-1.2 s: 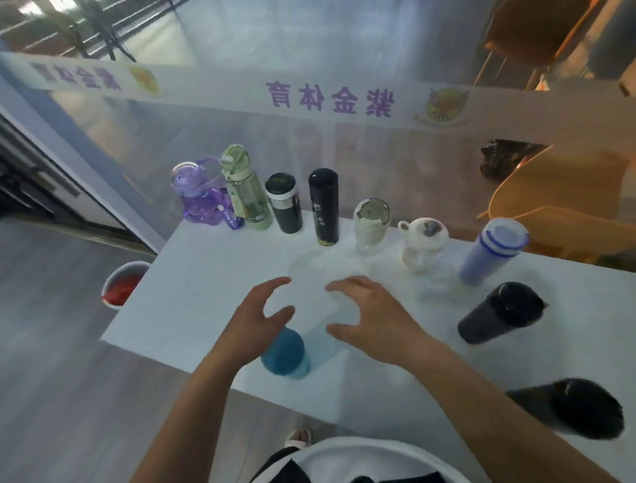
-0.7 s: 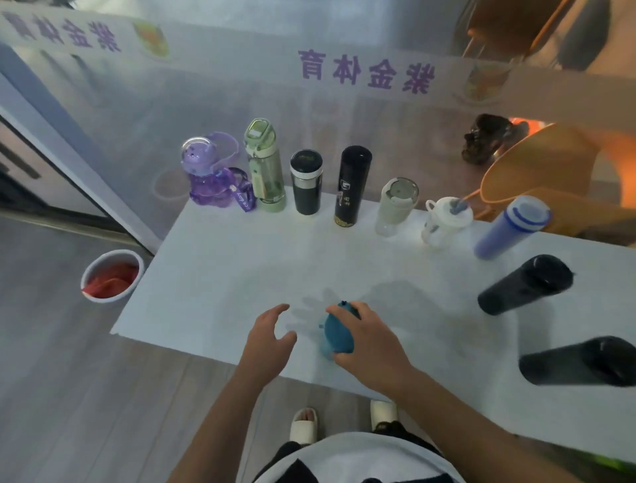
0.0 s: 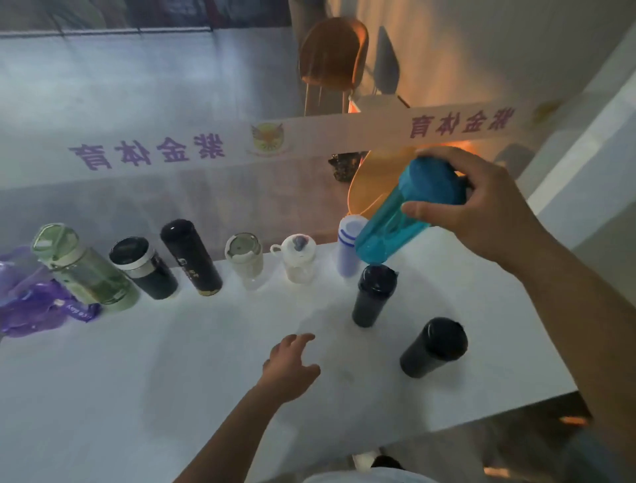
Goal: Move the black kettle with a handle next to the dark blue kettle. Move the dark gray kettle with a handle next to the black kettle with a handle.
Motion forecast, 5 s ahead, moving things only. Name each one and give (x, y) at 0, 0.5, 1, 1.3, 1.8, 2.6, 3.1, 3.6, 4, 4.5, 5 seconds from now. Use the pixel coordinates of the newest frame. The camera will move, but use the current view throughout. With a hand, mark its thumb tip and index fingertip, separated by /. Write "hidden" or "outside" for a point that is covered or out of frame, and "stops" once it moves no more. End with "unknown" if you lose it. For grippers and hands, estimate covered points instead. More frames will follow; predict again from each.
teal blue bottle: (407, 211) (414, 231) (396, 238) stops
black bottle with handle: (434, 347) (434, 347) (434, 347) (434, 347) (434, 347) (458, 247) (442, 227) (445, 229) (452, 225) stops
dark gray bottle with strap handle: (374, 295) (374, 295) (374, 295) (374, 295) (374, 295) (374, 295) (374, 295) (374, 295) (374, 295) (370, 294) (460, 299)
left hand: (319, 365)/(312, 332) (352, 370)/(336, 335) (358, 378)/(337, 344) (358, 375)/(338, 340) (369, 344)/(341, 314) (393, 297)/(373, 263) (392, 299)/(374, 263) (389, 300)/(373, 263) (380, 318)/(346, 284) (369, 357)/(338, 325) (413, 353)/(390, 317)
right hand: (403, 206)/(416, 157) (407, 230)/(409, 204) (393, 239)/(391, 213) (395, 242)/(393, 210) (439, 335)/(425, 302) (461, 245)/(458, 216) (438, 220)/(441, 198) (440, 223)/(445, 201) (434, 216)/(437, 198) (374, 299)/(375, 265) (470, 290)/(476, 264)

